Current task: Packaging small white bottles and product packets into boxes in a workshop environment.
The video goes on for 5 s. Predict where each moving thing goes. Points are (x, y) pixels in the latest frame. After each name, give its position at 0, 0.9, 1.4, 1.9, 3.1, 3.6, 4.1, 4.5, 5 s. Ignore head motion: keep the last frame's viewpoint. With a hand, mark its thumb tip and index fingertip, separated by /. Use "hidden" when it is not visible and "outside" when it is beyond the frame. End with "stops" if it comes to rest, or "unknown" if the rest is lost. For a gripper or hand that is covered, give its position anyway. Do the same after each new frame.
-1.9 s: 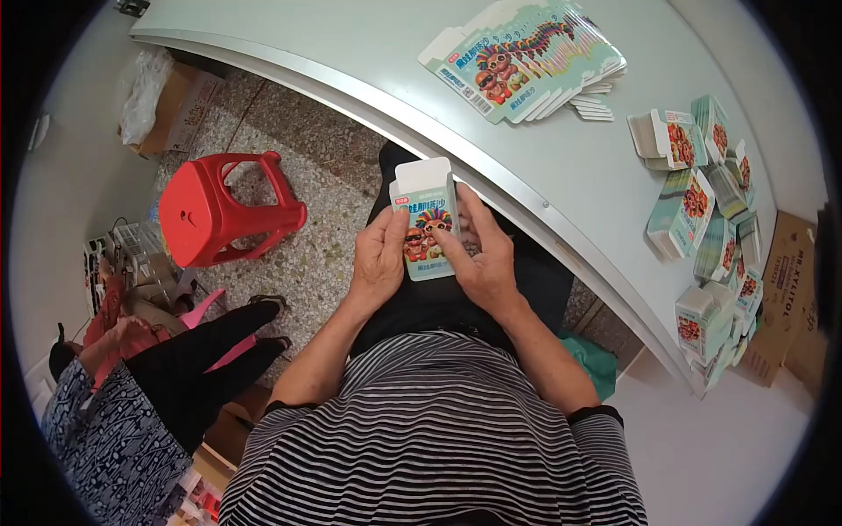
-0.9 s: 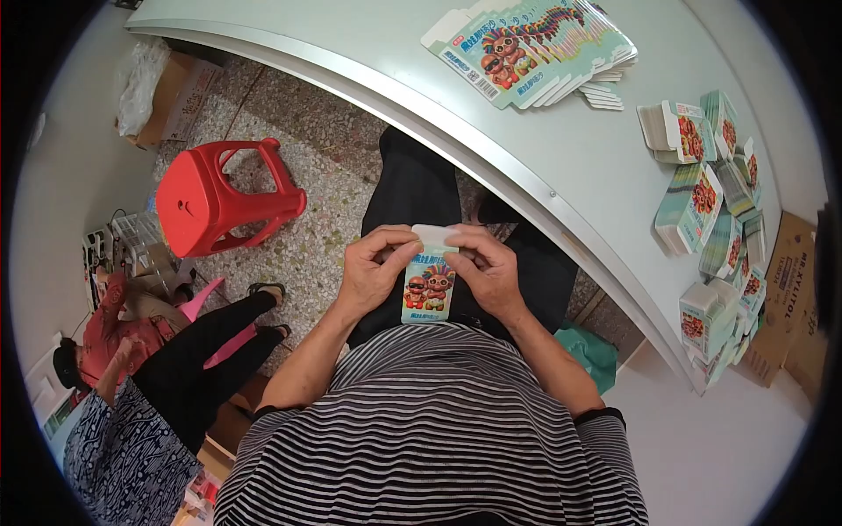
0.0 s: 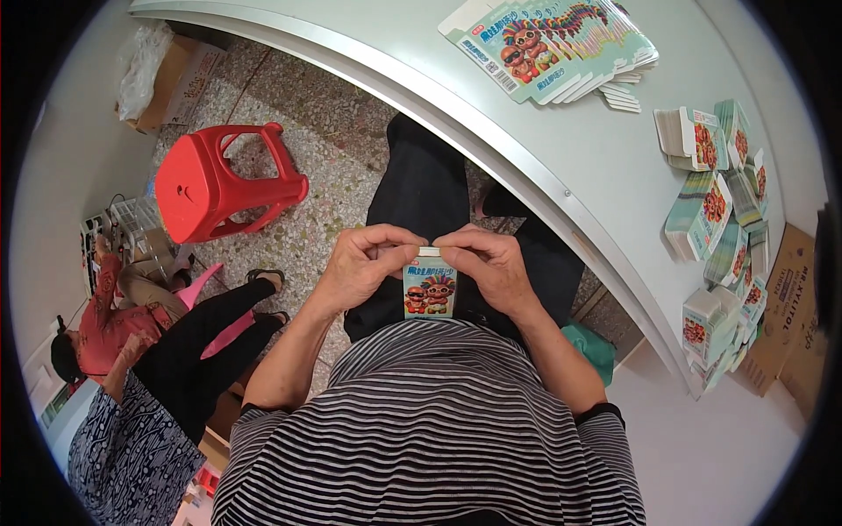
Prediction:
mint-green cartoon-printed carton: (429, 284) outside outside stops
mint-green cartoon-printed carton: (507, 49) (507, 49) (516, 58) (527, 66) (448, 203) (464, 241) (470, 222) (464, 229) (448, 233)
left hand: (411, 249)/(419, 247) outside/(311, 4) (510, 46)/outside (497, 38)/(492, 28) (450, 206)/(478, 154) (448, 240)/(500, 183) (457, 224)/(441, 180) (447, 218)/(446, 196) (432, 221)/(428, 197)
right hand: (449, 254)/(438, 246) (501, 197)/(500, 169) (558, 119)/(588, 97) (560, 86)/(567, 66) (456, 235)/(449, 195) (478, 238)/(451, 212) (470, 220)/(470, 186) (462, 226)/(485, 177) (459, 233)/(464, 198)

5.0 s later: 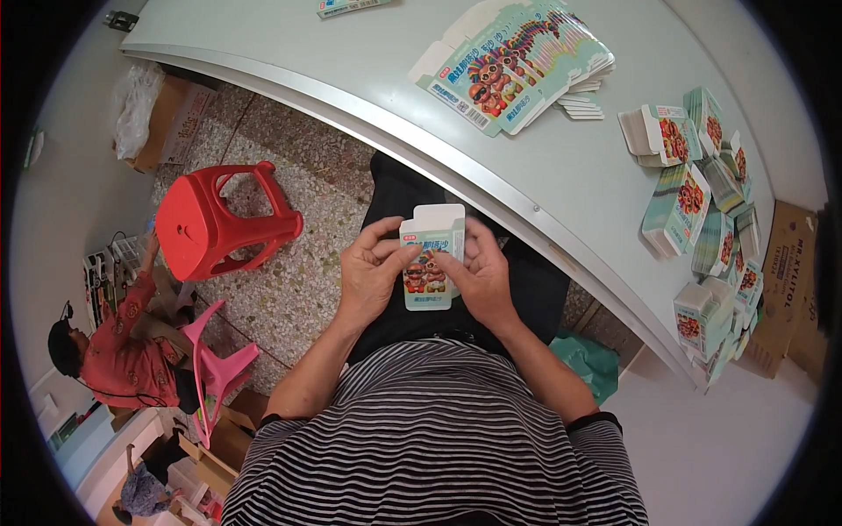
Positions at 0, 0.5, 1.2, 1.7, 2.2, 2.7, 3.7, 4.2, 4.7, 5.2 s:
mint-green cartoon-printed carton: (430, 260) (427, 281) (432, 298) (432, 304) (431, 308) hidden hidden hidden hidden hidden
mint-green cartoon-printed carton: (474, 85) (474, 85) (474, 85) (474, 85) (474, 85) (474, 85) (471, 105) (428, 194) (431, 239) (438, 270)
left hand: (414, 251)/(409, 229) (414, 272)/(412, 250) (416, 275)/(418, 263) (415, 277)/(419, 272) (416, 296)/(418, 284) (322, 12)/(292, 13) (432, 117)/(391, 73) (418, 257)/(466, 145) (426, 291)/(462, 211) (429, 339)/(487, 218)
right hand: (440, 260)/(443, 226) (444, 275)/(444, 250) (452, 273)/(447, 260) (448, 273)/(440, 269) (442, 297)/(436, 281) (506, 201)/(515, 169) (487, 109)/(495, 86) (459, 202)/(438, 193) (446, 253)/(439, 230) (448, 286)/(427, 237)

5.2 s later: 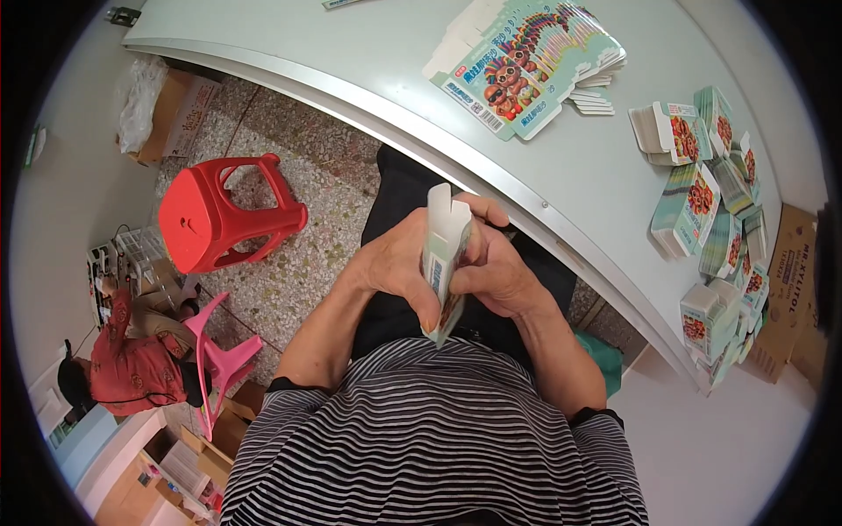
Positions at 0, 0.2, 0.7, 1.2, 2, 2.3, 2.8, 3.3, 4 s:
mint-green cartoon-printed carton: (443, 266) (450, 256) (449, 244) (436, 250) (431, 293) (431, 295) (428, 301) (428, 303) (365, 46)
left hand: (433, 336)/(495, 213) (446, 289)/(463, 195) (434, 245)/(424, 220) (417, 247)/(417, 224) (415, 278)/(415, 262) (416, 275)/(416, 261) (409, 276)/(414, 267) (406, 278)/(412, 273) (293, 66)/(286, 66)
right hand: (453, 282)/(432, 231) (446, 272)/(431, 243) (432, 254)/(450, 211) (442, 258)/(443, 220) (449, 276)/(440, 265) (451, 274)/(444, 257) (445, 274)/(435, 266) (444, 278)/(436, 269) (495, 204)/(503, 171)

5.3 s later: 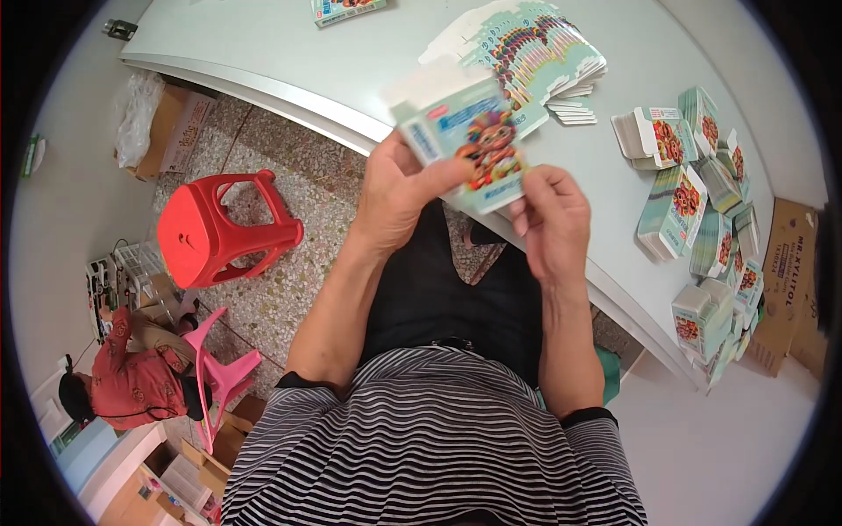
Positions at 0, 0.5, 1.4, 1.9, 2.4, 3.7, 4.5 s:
mint-green cartoon-printed carton: (463, 142) (431, 208) (433, 264) (415, 272) (415, 298) (427, 314) hidden
left hand: (465, 159)/(452, 109) (465, 258)/(466, 177) (442, 298)/(449, 210) (412, 258)/(387, 228) (406, 288)/(400, 271) (406, 292)/(412, 282) (367, 27)/(307, 30)
right hand: (533, 175)/(526, 175) (458, 257)/(458, 228) (445, 279)/(442, 272) (423, 274)/(427, 256) (430, 289)/(431, 261) (442, 291)/(433, 281) (508, 173)/(530, 141)

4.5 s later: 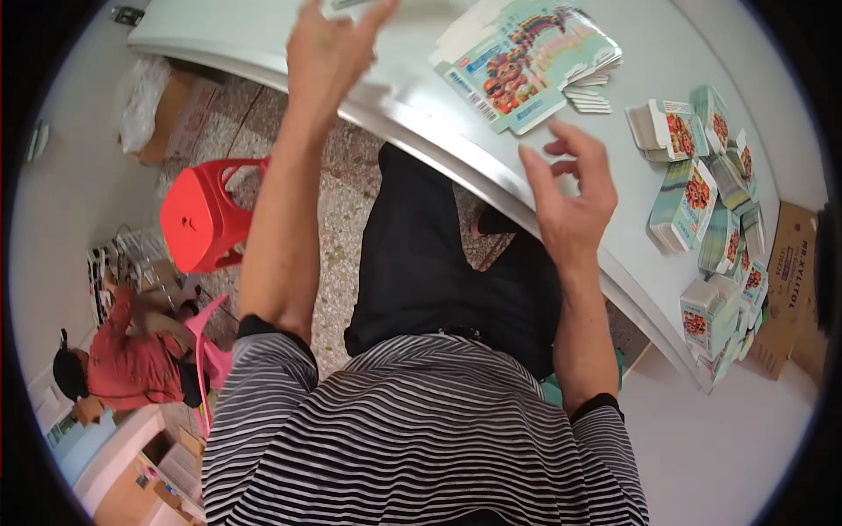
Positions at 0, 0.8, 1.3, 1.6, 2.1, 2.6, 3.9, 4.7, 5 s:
mint-green cartoon-printed carton: (495, 82) (458, 125) (434, 205) (427, 213) (432, 249) (433, 244) (435, 287) (430, 299) (431, 302)
left hand: (383, 5)/(320, 8) (444, 150)/(442, 80) (464, 207)/(455, 178) (454, 215)/(439, 183) (409, 227)/(445, 207) (414, 236)/(410, 214) (417, 262)/(420, 255) (412, 269)/(418, 263) (413, 288)/(416, 271)
right hand: (524, 154)/(546, 123) (488, 131)/(483, 119) (439, 244)/(439, 209) (428, 266)/(432, 236) (433, 261)/(426, 237) (435, 261)/(436, 249) (451, 268)/(452, 251) (448, 273)/(438, 266) (449, 285)/(439, 269)

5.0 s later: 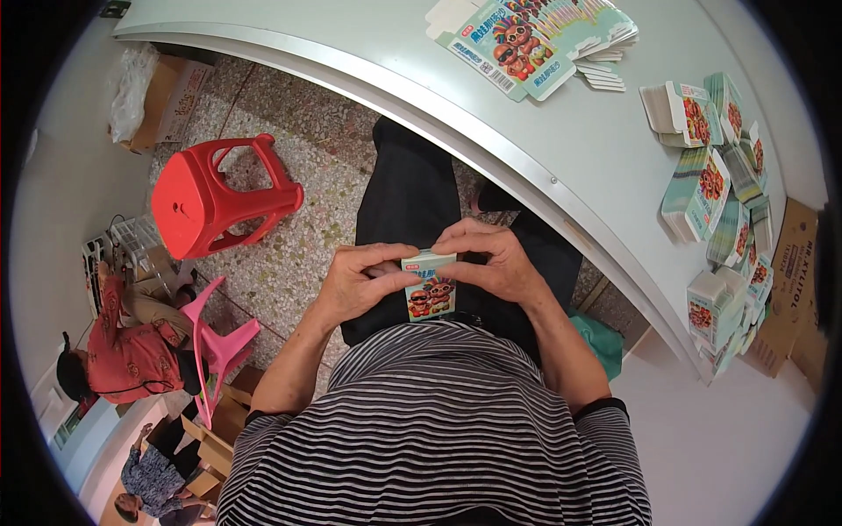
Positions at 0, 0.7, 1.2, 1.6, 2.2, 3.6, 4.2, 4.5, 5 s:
mint-green cartoon-printed carton: (503, 47) (503, 47) (488, 44) (438, 143) (437, 226) (428, 267) (431, 284) stops
left hand: (410, 271)/(412, 254) outside (441, 59)/(412, 52) (441, 207)/(478, 68) (420, 262)/(470, 210) (416, 252)/(413, 229) (413, 257)/(416, 245) (412, 257)/(417, 246) (408, 279)/(413, 264)
right hand: (447, 269)/(437, 251) (522, 143)/(544, 103) (505, 65)/(537, 36) (480, 147)/(458, 119) (456, 259)/(430, 206) (447, 251)/(444, 232) (450, 254)/(443, 247) (449, 254)/(439, 250) (449, 279)/(440, 261)

